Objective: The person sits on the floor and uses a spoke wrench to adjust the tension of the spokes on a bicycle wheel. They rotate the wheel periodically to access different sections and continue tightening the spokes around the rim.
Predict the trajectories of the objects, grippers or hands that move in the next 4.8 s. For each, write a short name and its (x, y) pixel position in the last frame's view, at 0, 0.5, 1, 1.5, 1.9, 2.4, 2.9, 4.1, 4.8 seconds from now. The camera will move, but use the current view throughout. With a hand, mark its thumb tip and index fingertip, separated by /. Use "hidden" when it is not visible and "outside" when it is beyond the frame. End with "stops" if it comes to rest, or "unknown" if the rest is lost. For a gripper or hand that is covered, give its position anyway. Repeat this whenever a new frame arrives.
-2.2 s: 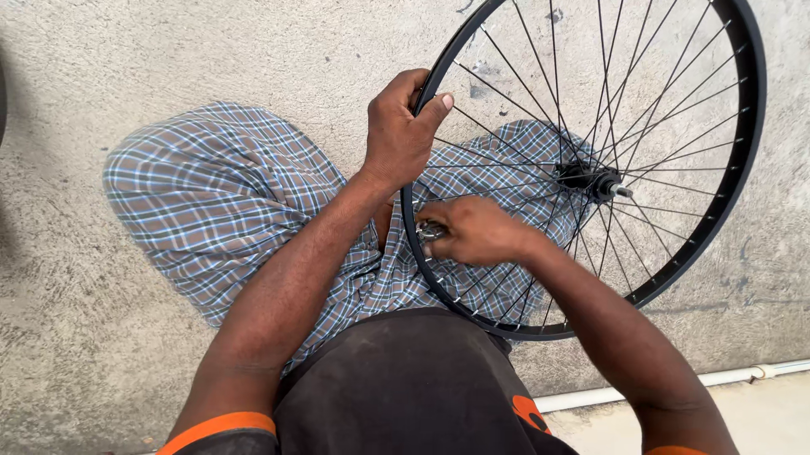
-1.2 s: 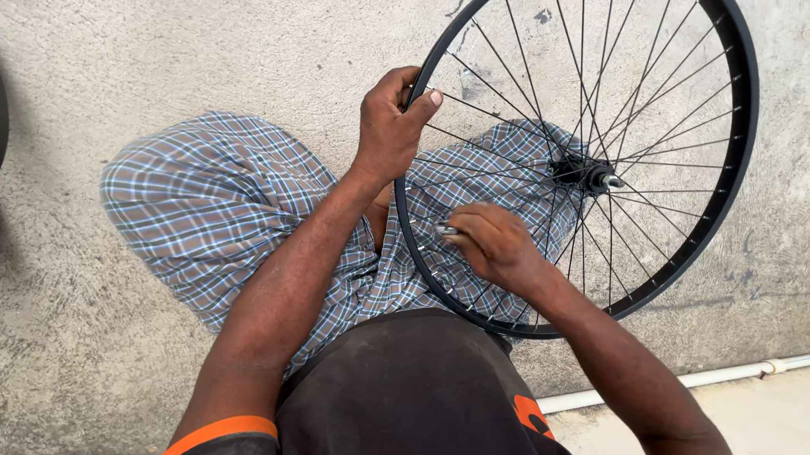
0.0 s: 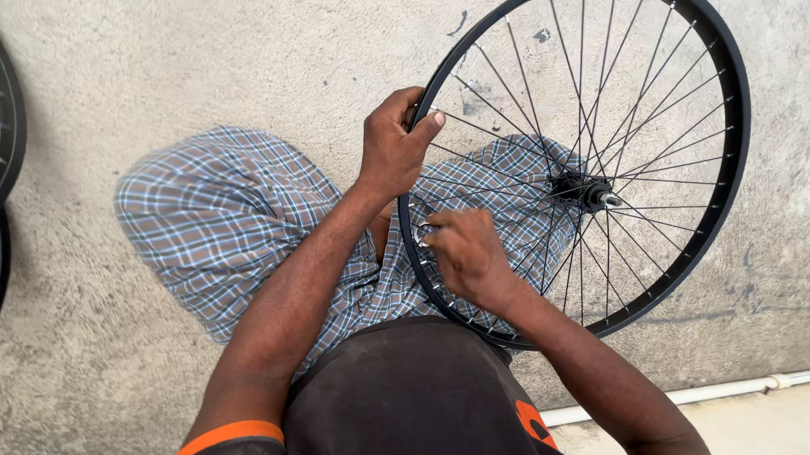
round metal spoke wrench: (428, 233) (431, 217) (416, 235) (426, 225) (422, 231) (416, 230) (417, 233) (434, 235) (419, 232)
left hand: (440, 115)/(429, 100) (436, 119)/(420, 129) (433, 107)/(422, 111) (433, 106)/(425, 106) (432, 108)/(425, 106) (433, 106)/(427, 102) (438, 111)/(425, 100) (434, 109)/(425, 97) (403, 86)/(418, 112)
right hand: (437, 233)/(431, 238) (440, 221)/(434, 207) (417, 242)/(416, 226) (445, 230)/(427, 212) (429, 247)/(426, 237) (420, 244)/(419, 234) (443, 238)/(418, 220) (435, 247)/(439, 241) (425, 253)/(419, 238)

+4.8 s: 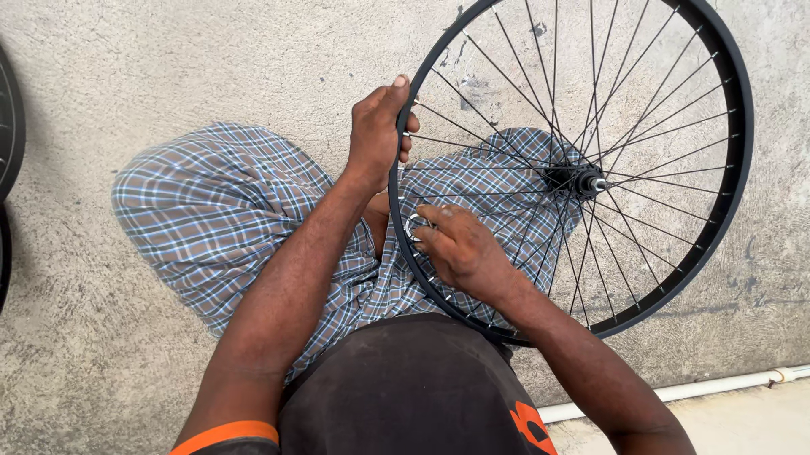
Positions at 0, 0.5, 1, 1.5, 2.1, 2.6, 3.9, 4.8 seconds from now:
round metal spoke wrench: (418, 226) (415, 226) (441, 211) (417, 214) (412, 220) (413, 221) (417, 227) (428, 236)
left hand: (399, 79)/(415, 106) (417, 88)/(422, 104) (418, 99)/(419, 110) (425, 88)/(422, 96) (427, 94)/(423, 98) (430, 104)/(423, 107) (424, 101)/(421, 106) (397, 81)/(417, 104)
right hand: (424, 247)/(417, 232) (417, 232)/(417, 219) (440, 231)/(444, 222) (415, 236)/(418, 224) (421, 235)/(417, 223) (417, 222)/(420, 223) (422, 247)/(418, 215) (427, 255)/(432, 238)

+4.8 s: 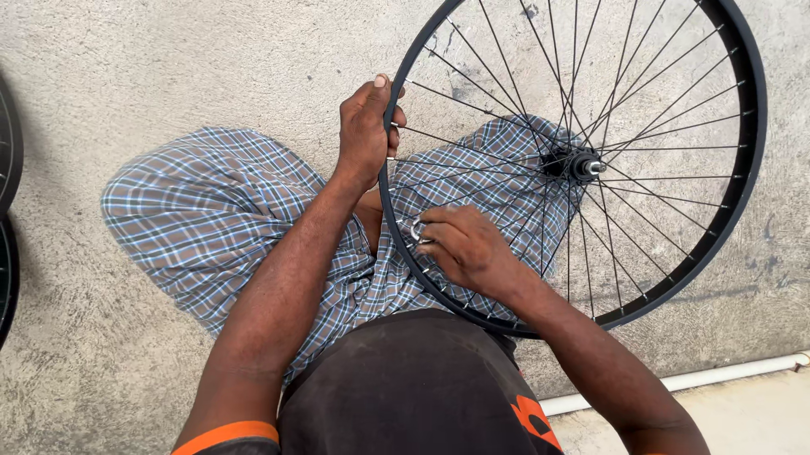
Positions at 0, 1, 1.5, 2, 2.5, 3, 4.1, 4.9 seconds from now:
left hand: (379, 74)/(403, 97) (411, 92)/(416, 93) (411, 85)/(413, 89) (418, 92)/(412, 87) (416, 98)/(409, 92) (421, 103)/(415, 98) (419, 100)/(410, 90) (413, 98)/(407, 87)
right hand: (420, 250)/(424, 233) (413, 225)/(410, 206) (410, 235)/(424, 230) (429, 231)/(431, 219) (412, 222)/(407, 202) (429, 239)/(428, 234) (416, 228)/(419, 222) (426, 241)/(431, 224)

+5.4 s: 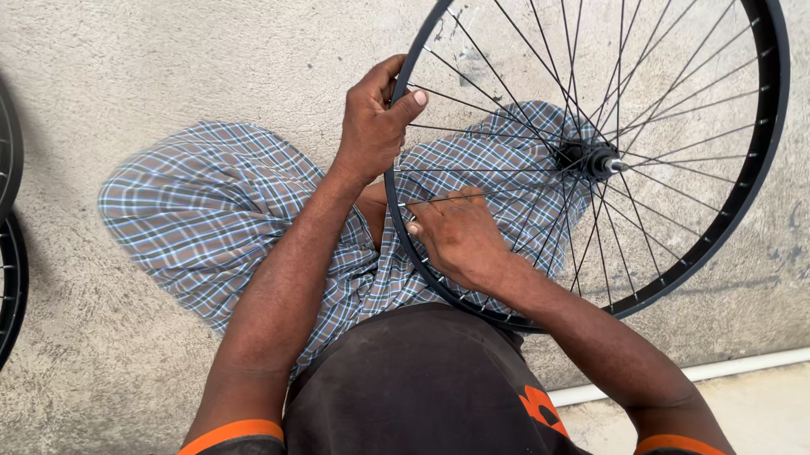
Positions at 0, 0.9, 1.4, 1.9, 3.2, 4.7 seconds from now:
round metal spoke wrench: (414, 224) (426, 220) (418, 222) (415, 224) (416, 219) (414, 193)
left hand: (424, 92)/(411, 59) (431, 86)/(418, 53) (430, 90)/(413, 57) (427, 89)/(414, 57) (420, 84)/(414, 71) (420, 97)/(411, 76)
right hand: (415, 229)/(414, 209) (439, 221)/(424, 209) (432, 218)/(418, 203) (422, 224)/(426, 228) (423, 242)/(414, 227) (411, 199)/(414, 184)

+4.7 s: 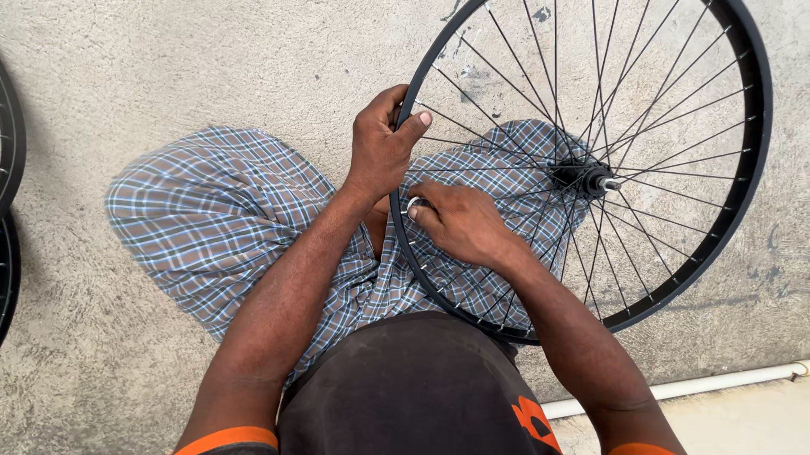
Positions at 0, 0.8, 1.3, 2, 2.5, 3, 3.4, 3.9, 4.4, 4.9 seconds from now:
black spoked bicycle wheel: (582, 177) (592, 171) (582, 169) (683, 136) (525, 19) outside outside outside outside outside
round metal spoke wrench: (416, 206) (433, 201) hidden hidden hidden hidden hidden hidden hidden hidden
left hand: (426, 114)/(418, 94) (418, 115)/(408, 99) (415, 130)/(380, 94) (489, 143)/(533, 57) (427, 101)/outside outside outside outside outside outside
right hand: (414, 212)/(416, 197) (427, 221)/(442, 211) unknown

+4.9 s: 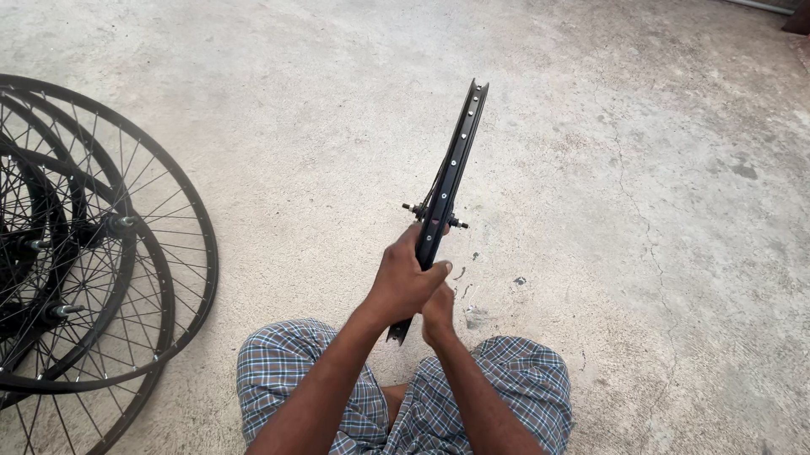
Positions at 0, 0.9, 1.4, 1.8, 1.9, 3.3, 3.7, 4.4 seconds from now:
black spoked bicycle wheel: (437, 215) (712, 289) (677, 332) (646, 371) stops
black spoked bicycle wheel: (109, 225) (109, 225) (130, 223) (148, 222) (158, 220) (564, 382) (568, 399) (555, 405)
left hand: (446, 267)/(438, 234) (356, 231)/(345, 218) unknown
right hand: (430, 260)/(421, 265) (701, 321)/(701, 323) unknown

